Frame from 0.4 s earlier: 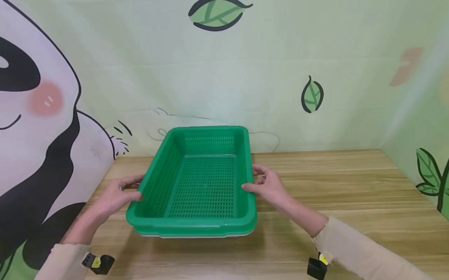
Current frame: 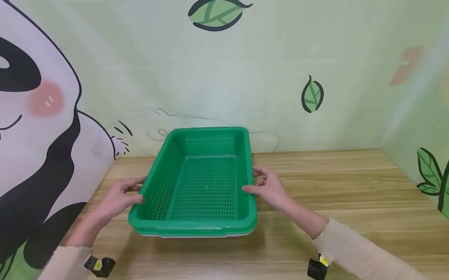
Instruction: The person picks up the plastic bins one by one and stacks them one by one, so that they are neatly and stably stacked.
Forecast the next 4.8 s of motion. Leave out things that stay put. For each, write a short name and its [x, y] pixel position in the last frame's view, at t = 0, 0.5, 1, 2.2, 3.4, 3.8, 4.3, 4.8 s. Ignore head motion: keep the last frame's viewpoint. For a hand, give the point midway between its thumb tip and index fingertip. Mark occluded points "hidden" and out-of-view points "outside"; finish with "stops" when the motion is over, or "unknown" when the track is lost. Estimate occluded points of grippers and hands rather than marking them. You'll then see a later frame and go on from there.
green perforated plastic bin: [199, 180] [200, 181] [200, 181] [205, 182] [214, 181] [217, 181] [223, 181] [224, 181]
white plastic bin: [199, 236] [199, 236] [199, 236] [203, 237] [212, 236] [216, 236] [222, 236] [223, 236]
left hand: [150, 183] [152, 186] [153, 182] [158, 182] [166, 182] [169, 182] [175, 182] [176, 182]
right hand: [243, 174] [244, 177] [244, 175] [248, 175] [257, 175] [260, 175] [265, 175] [266, 176]

